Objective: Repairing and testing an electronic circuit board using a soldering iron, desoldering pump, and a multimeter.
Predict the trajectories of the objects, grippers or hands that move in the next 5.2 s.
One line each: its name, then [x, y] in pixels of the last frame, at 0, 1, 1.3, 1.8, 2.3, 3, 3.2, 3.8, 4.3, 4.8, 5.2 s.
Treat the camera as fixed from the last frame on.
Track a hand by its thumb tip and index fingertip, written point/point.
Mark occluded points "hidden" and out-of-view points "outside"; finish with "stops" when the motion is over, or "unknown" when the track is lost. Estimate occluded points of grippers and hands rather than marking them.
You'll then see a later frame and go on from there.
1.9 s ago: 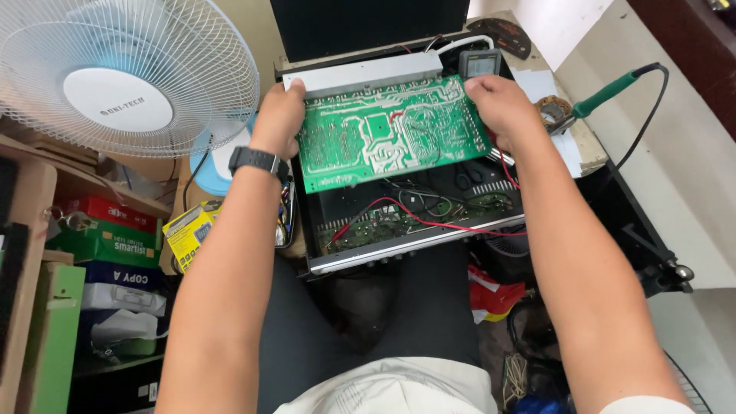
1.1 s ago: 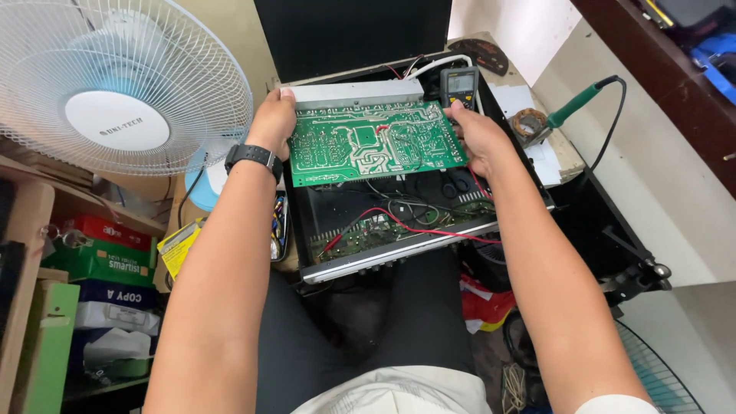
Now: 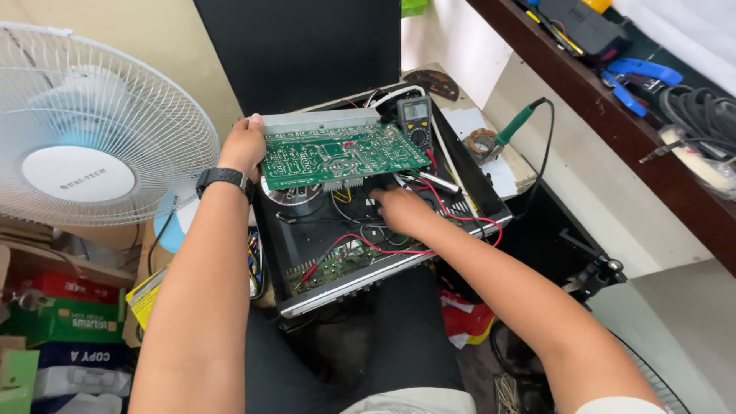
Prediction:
green circuit board with aluminium heatsink: [339, 149] [338, 157] [337, 164] [339, 175] [336, 170] [339, 172] [339, 172] [339, 172] [325, 182] [337, 195] [341, 203]
small white ceramic resistor: hidden [430, 187] [440, 158] [402, 157] [398, 159] [419, 150] [413, 152] [394, 146] [392, 138] [400, 151] [401, 156]
left hand: [258, 113]/[254, 123] [255, 112]/[249, 117] [253, 125]/[248, 124] [259, 135]/[248, 123] [263, 124]/[260, 112] [285, 145]/[255, 122] [278, 141]/[250, 129] [271, 124]/[258, 119] [248, 152]/[226, 144] [266, 165]/[240, 152] [276, 175]/[247, 162]
right hand: [383, 210]/[371, 197] [426, 188]/[426, 177] [442, 160]/[439, 152] [401, 159]/[404, 151] [397, 158]/[398, 157] [420, 148]/[421, 149] [414, 151]/[413, 149] [394, 145]/[395, 145] [392, 139]/[392, 133] [402, 153]/[401, 147] [403, 157]/[404, 152]

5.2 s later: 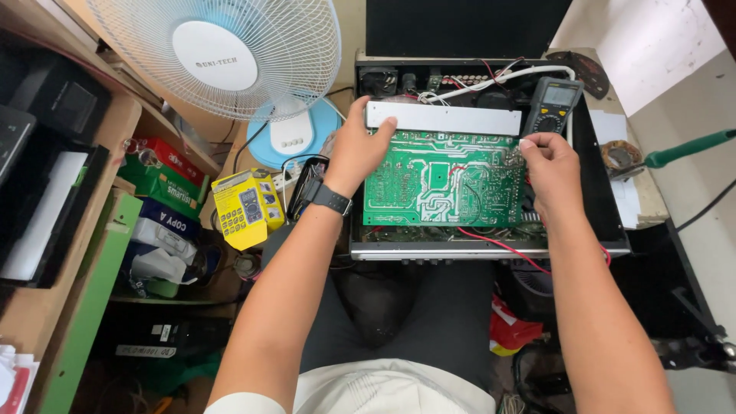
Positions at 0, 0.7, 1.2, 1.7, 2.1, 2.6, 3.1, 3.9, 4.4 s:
small white ceramic resistor: [523, 143] [569, 152] [557, 172] [538, 183] [506, 249] [517, 228] [441, 215] [406, 213] hidden
red and black multimeter probes with leads: [497, 241] [497, 241] [497, 241] [546, 269] [536, 274] [565, 249] [522, 215] [501, 200] [503, 194]
left hand: [394, 120]/[367, 97] [498, 167]/[501, 155] [562, 177]/[558, 169] [538, 184]/[529, 189] [508, 248]/[501, 248] [520, 233]/[512, 229] [441, 216]/[434, 215] [415, 199]/[428, 195] [407, 213]/[421, 198]
right hand: [526, 145]/[528, 140] [568, 151]/[571, 147] [557, 179]/[562, 167] [586, 263]/[581, 258] [530, 282]/[546, 267] [574, 270]/[556, 246] [513, 211]/[498, 214] [502, 190]/[485, 194] [502, 186]/[483, 191]

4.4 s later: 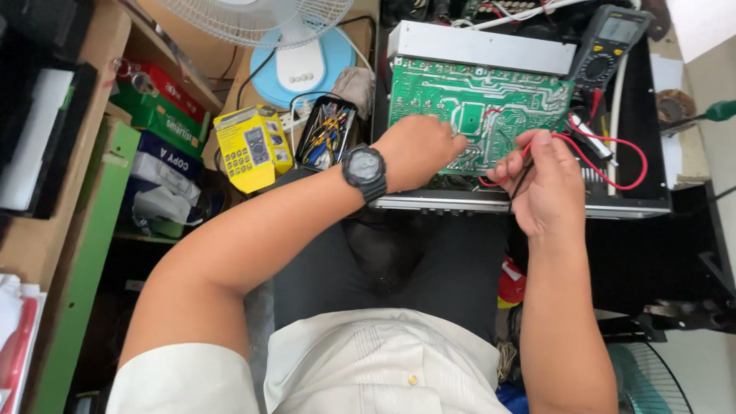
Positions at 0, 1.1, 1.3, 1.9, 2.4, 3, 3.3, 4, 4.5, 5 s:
green circuit board with aluminium heatsink: [477, 106] [515, 93] [515, 86] [510, 97] [516, 93] [517, 99] [519, 95] [514, 97] [514, 104] [493, 117]
red and black multimeter probes with leads: [538, 143] [593, 135] [537, 144] [519, 190] [524, 186] [523, 199] [537, 203] [639, 239] [634, 230] [631, 222]
left hand: [431, 159]/[447, 143] [467, 142]/[468, 129] [469, 141]/[469, 129] [466, 142]/[469, 128] [467, 144]/[469, 129] [473, 140]/[475, 127] [473, 138]/[467, 124] [464, 148]/[457, 134] [454, 153]/[444, 142] [442, 61]/[430, 56]
right hand: [542, 132]/[520, 137] [596, 128]/[566, 126] [572, 127]/[549, 129] [502, 191]/[496, 181] [485, 188]/[476, 179] [433, 187]/[421, 177] [407, 164]/[406, 152] [553, 246]/[539, 224] [618, 154]/[608, 154] [570, 114]/[586, 102]

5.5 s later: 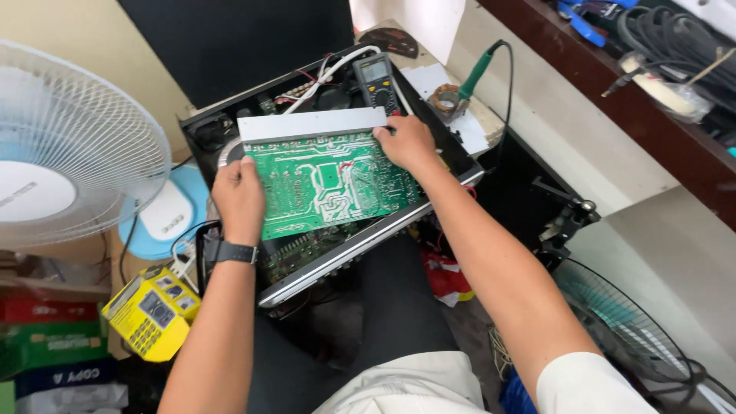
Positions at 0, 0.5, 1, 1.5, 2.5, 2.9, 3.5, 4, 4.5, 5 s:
green circuit board with aluminium heatsink: [328, 173] [309, 178] [308, 184] [297, 177] [301, 188] stops
small white ceramic resistor: hidden hidden hidden hidden [426, 246] [405, 253] [442, 240] [387, 286] [336, 280] [327, 284]
red and black multimeter probes with leads: [471, 193] [471, 193] [471, 193] [471, 193] [448, 215] [458, 225] [429, 285] [472, 311] [353, 296] [341, 325]
left hand: [246, 161]/[255, 179] [224, 181]/[234, 198] [227, 201]/[238, 218] [312, 213]/[334, 193] [431, 251]/[430, 243] [413, 255]/[413, 251] [450, 246]/[454, 234] [395, 284]/[401, 283] [336, 280]/[348, 280] [325, 286]/[337, 283]
right hand: [380, 130]/[385, 125] [351, 119]/[356, 108] [346, 128]/[351, 115] [356, 128]/[361, 109] [424, 237]/[425, 225] [446, 234]/[440, 248] [423, 337]/[420, 331] [510, 290]/[475, 296] [373, 261]/[365, 241] [336, 338]/[322, 320]

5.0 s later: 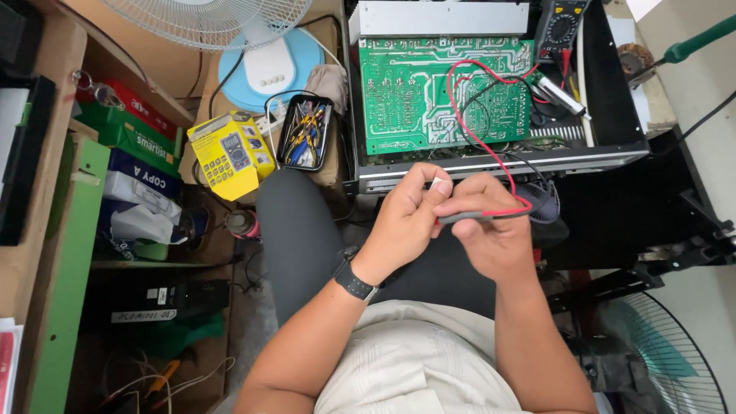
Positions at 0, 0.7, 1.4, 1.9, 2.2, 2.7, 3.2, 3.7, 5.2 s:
small white ceramic resistor: [440, 182] [414, 174] [404, 170] [405, 165] [404, 164] [405, 165] [412, 152] hidden hidden
red and black multimeter probes with leads: [469, 216] [453, 215] [452, 218] [459, 209] [460, 210] [468, 208] [562, 178] [550, 71] [473, 179]
left hand: [440, 182]/[450, 186] [416, 174]/[428, 177] [410, 164]/[420, 170] [412, 159]/[421, 161] [411, 161]/[418, 163] [414, 161]/[421, 164] [426, 154]/[424, 146] [443, 148]/[457, 138] [526, 13]/[552, 5]
right hand: [453, 227]/[434, 208] [432, 237]/[434, 198] [432, 219]/[432, 199] [440, 211]/[445, 186] [443, 211]/[450, 189] [448, 209]/[454, 189] [525, 171]/[535, 164] [533, 70]/[537, 60] [438, 168]/[426, 174]

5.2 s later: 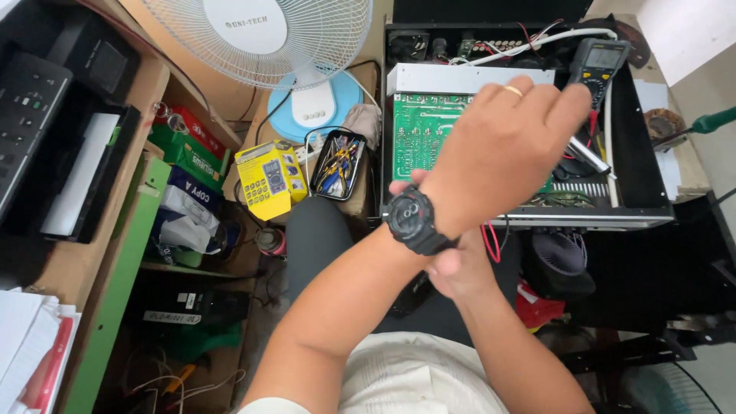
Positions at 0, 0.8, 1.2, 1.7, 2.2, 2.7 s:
small white ceramic resistor: hidden hidden hidden [457, 168] [440, 167] hidden
red and black multimeter probes with leads: [489, 239] [495, 236] [553, 187] [503, 159] [488, 171] [483, 166]
left hand: [541, 110]/[563, 108] [529, 177]/[534, 173] [469, 181]/[466, 181] [450, 164]/[452, 154] [431, 154]/[444, 165] [434, 157]/[439, 166]
right hand: [457, 224]/[446, 227] [501, 199]/[484, 206] [610, 171]/[571, 151] [529, 149]/[495, 142] [477, 166]/[477, 151] [467, 160]/[465, 152]

